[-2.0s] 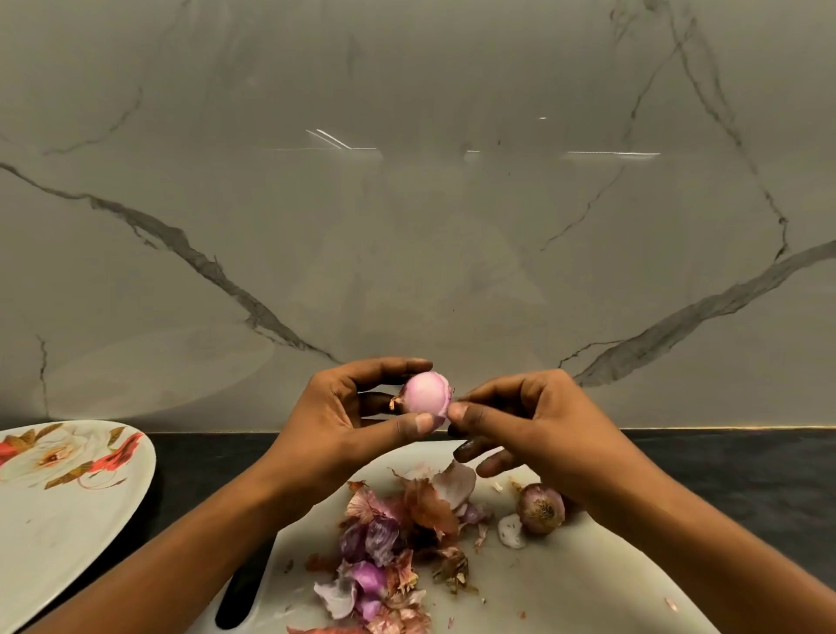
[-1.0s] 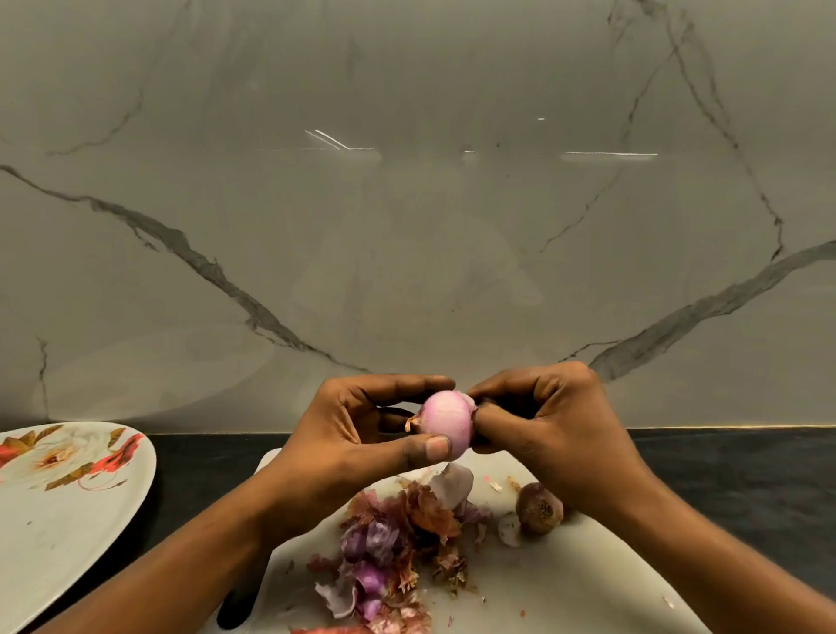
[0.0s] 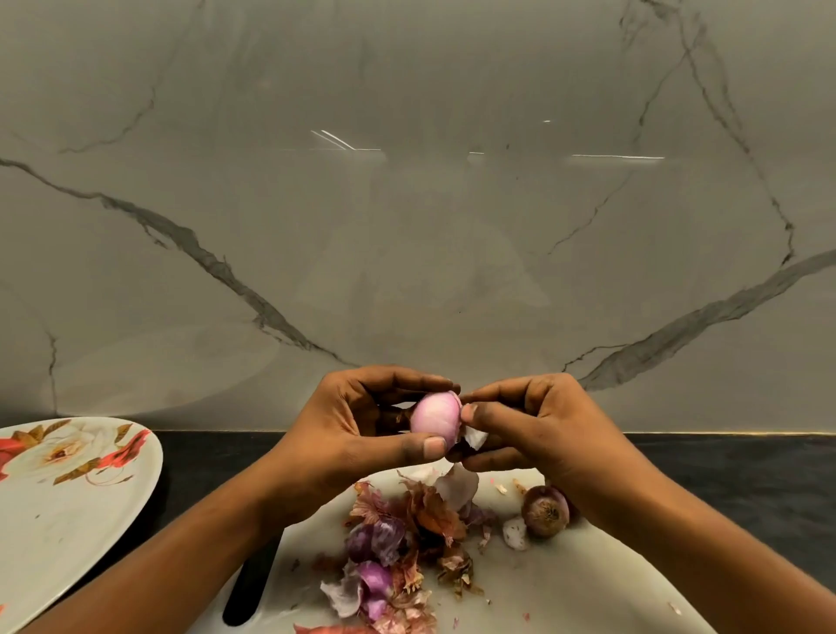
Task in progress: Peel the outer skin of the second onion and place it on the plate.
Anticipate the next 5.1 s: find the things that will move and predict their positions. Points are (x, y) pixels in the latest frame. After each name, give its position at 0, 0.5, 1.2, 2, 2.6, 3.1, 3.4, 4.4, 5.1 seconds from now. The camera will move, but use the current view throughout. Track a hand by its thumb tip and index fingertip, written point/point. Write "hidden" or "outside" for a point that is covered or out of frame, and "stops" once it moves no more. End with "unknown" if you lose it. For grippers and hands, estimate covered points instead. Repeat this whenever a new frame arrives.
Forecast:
pale pink onion: (436, 420) (443, 436) (428, 409) (440, 427) (439, 443) (419, 400) (421, 399) (427, 401) (437, 410)
left hand: (435, 451)/(445, 391) (442, 463)/(448, 399) (432, 437)/(435, 377) (436, 470)/(441, 397) (426, 481)/(439, 412) (418, 426)/(429, 367) (412, 416)/(429, 365) (414, 414)/(435, 370) (422, 409)/(448, 384)
right hand: (469, 416)/(454, 410) (462, 430)/(445, 415) (474, 400)/(452, 408) (446, 462)/(445, 411) (436, 489)/(452, 440) (449, 436)/(462, 435) (442, 454)/(452, 431) (486, 385)/(484, 389) (475, 399)/(464, 394)

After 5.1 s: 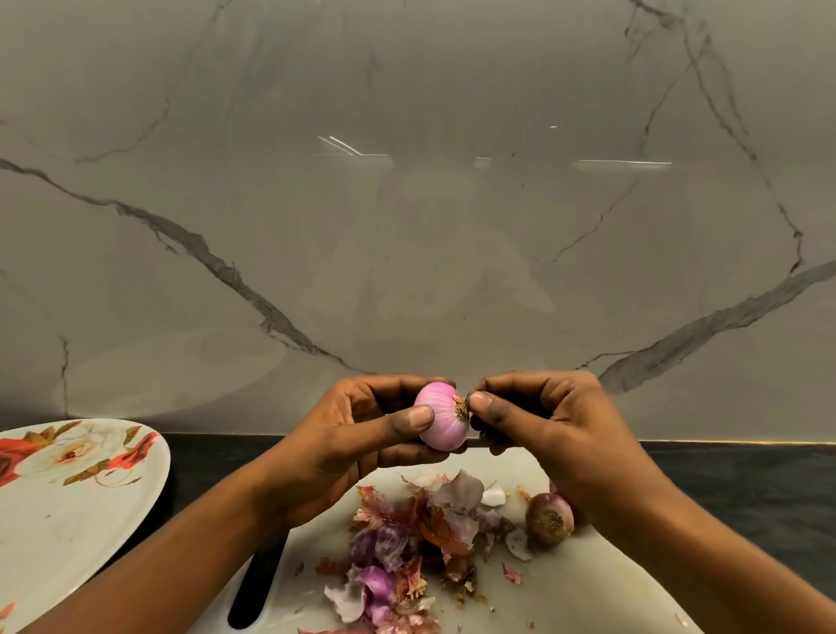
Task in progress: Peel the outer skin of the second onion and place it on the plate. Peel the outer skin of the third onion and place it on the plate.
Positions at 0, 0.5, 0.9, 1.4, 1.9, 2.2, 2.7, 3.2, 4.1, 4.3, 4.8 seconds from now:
pale pink onion: (441, 416) (409, 381) (418, 388) (215, 440) (67, 514) (80, 509) (105, 500) stops
small brown-skinned purple onion: (549, 519) (549, 519) (549, 519) (549, 519) (549, 519) (549, 519) (549, 519) (551, 524) (463, 435) stops
left hand: (426, 415)/(452, 389) (410, 394)/(420, 351) (428, 420)/(427, 353) (222, 481)/(224, 402) (87, 540)/(80, 470) (86, 531)/(74, 446) (346, 452)/(348, 427) (468, 429)/(469, 431) (467, 463)/(461, 406) (467, 463)/(464, 409) (461, 464)/(467, 416)
right hand: (479, 405)/(468, 400) (482, 400)/(477, 401) (453, 447)/(443, 450) (443, 497)/(438, 496) (446, 531)/(425, 517) (449, 512)/(433, 511) (475, 465)/(468, 454) (540, 515)/(513, 483) (488, 440)/(476, 413) (490, 433)/(478, 411) (477, 441)/(474, 418)

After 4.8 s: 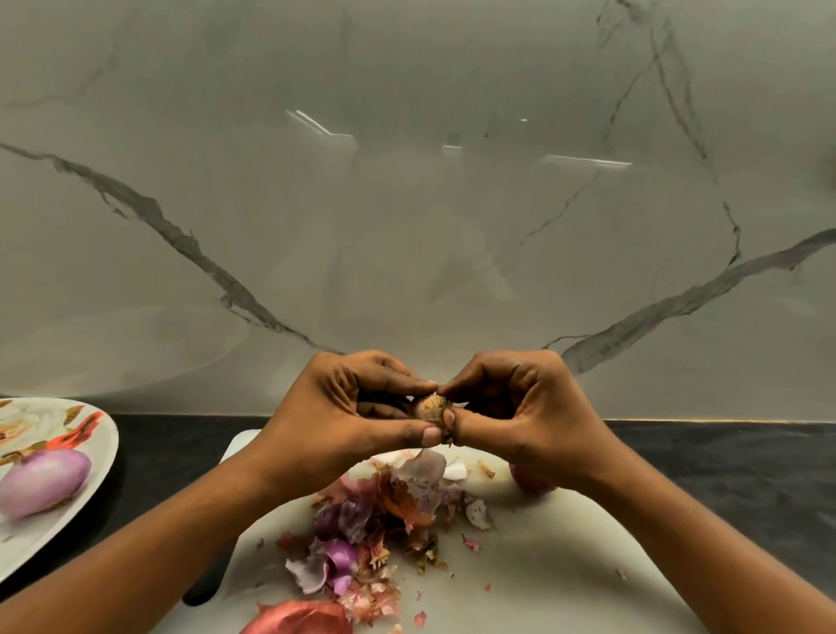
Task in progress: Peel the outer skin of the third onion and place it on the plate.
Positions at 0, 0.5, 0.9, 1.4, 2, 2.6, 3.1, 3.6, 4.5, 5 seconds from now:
small brown-skinned purple onion: (435, 412) (434, 405) (427, 394) (417, 384) (415, 387) (423, 388) (414, 382) (413, 383) (421, 391) (422, 384)
left hand: (430, 436)/(436, 390) (432, 432)/(438, 386) (426, 424)/(428, 376) (420, 412)/(416, 366) (420, 410)/(417, 370) (420, 410)/(420, 370) (414, 409)/(412, 362) (415, 408)/(414, 364) (407, 398)/(419, 369) (413, 403)/(418, 363)
right hand: (445, 415)/(443, 393) (442, 405)/(442, 392) (452, 388)/(442, 382) (444, 391)/(429, 378) (442, 402)/(433, 381) (457, 378)/(444, 375) (438, 412)/(426, 360) (447, 396)/(438, 384) (443, 398)/(431, 370) (452, 379)/(436, 364)

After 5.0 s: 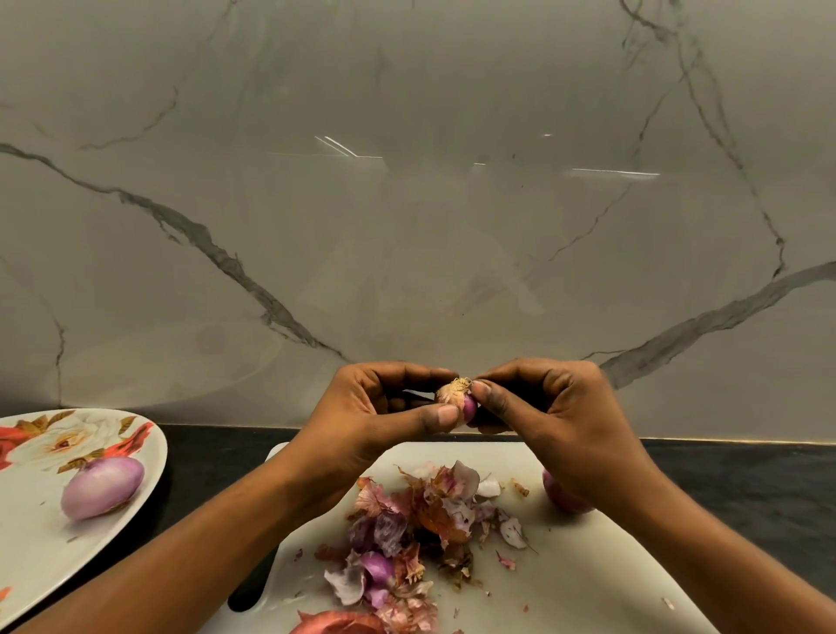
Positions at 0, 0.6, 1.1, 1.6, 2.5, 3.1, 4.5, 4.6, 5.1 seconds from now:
left hand: (445, 420)/(450, 380) (440, 415)/(451, 375) (446, 422)/(458, 382) (443, 404)/(462, 382) (443, 413)/(457, 381) (439, 408)/(447, 373) (444, 400)/(442, 394) (445, 404)/(439, 396) (450, 409)/(449, 401)
right hand: (485, 396)/(469, 381) (475, 400)/(468, 393) (474, 406)/(469, 399) (484, 400)/(476, 397) (473, 402)/(480, 422) (481, 404)/(475, 401) (473, 420)/(459, 388) (474, 424)/(457, 391) (486, 411)/(468, 395)

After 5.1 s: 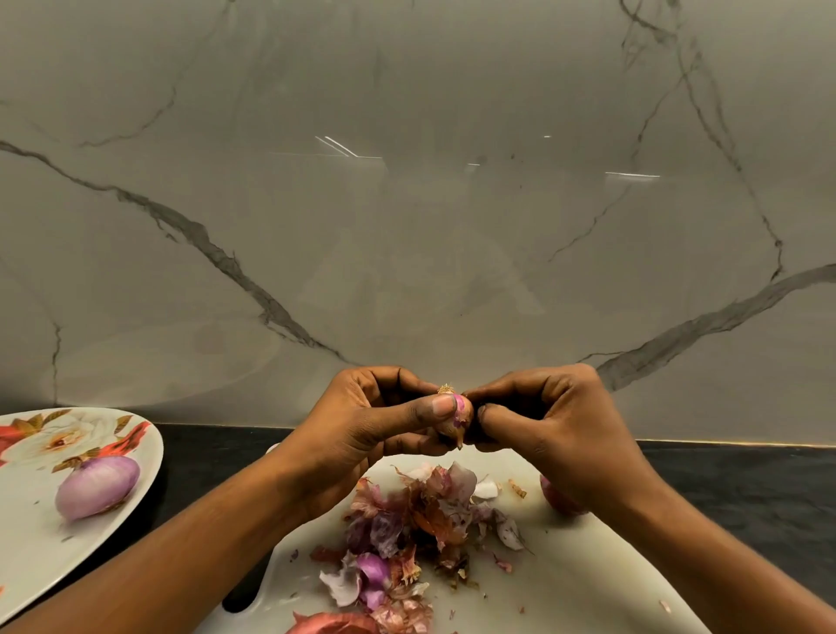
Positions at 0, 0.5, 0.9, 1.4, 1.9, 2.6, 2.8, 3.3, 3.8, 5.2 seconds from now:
small brown-skinned purple onion: (452, 413) (453, 416) (450, 419) (448, 417) (442, 398) (449, 402) (440, 397) (444, 407) (447, 419) (445, 424)
left hand: (447, 410)/(447, 402) (447, 414)/(446, 405) (445, 414)/(443, 407) (443, 411)/(442, 403) (435, 398)/(432, 386) (437, 397)/(447, 384) (424, 391)/(450, 374) (441, 407)/(456, 392) (444, 416)/(455, 403) (443, 422)/(456, 396)
right hand: (484, 412)/(466, 396) (478, 413)/(466, 400) (468, 425)/(457, 404) (473, 422)/(455, 400) (470, 417)/(460, 389) (488, 395)/(483, 393) (495, 394)/(494, 393) (467, 420)/(460, 397) (466, 417)/(459, 409) (468, 431)/(460, 426)

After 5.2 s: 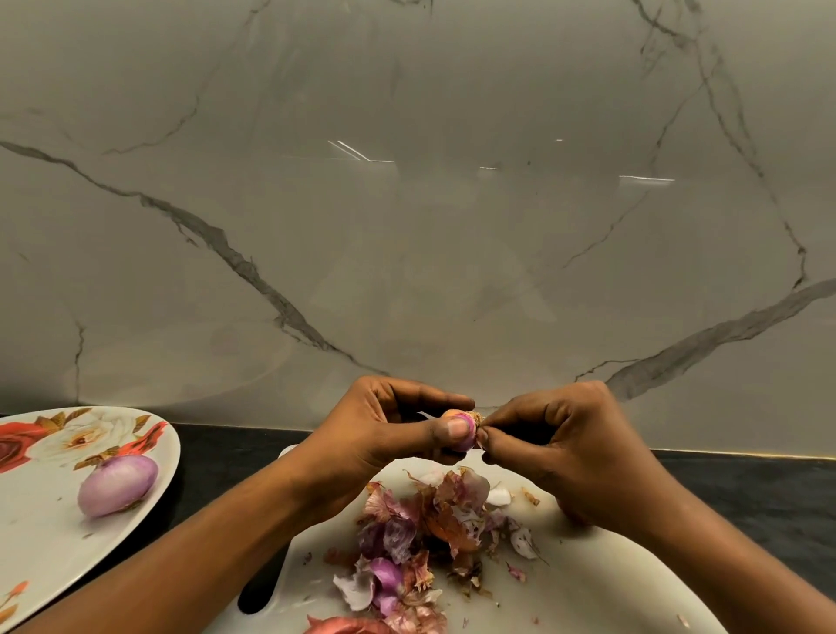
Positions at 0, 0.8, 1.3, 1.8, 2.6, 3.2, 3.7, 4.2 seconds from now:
small brown-skinned purple onion: (458, 430) (462, 427) (456, 409) (462, 408) (466, 407) (455, 403) stops
left hand: (457, 428)/(470, 402) (458, 425)/(475, 403) (442, 398)/(467, 386) (457, 404)/(471, 397) (450, 396)/(474, 395) (452, 401)/(463, 385) (444, 399)/(465, 383) (454, 418)/(464, 383)
right hand: (482, 438)/(474, 433) (480, 434)/(482, 438) (481, 431)/(475, 409) (477, 425)/(471, 399) (504, 408)/(486, 394) (485, 419)/(473, 389) (501, 396)/(498, 384) (482, 414)/(472, 398)

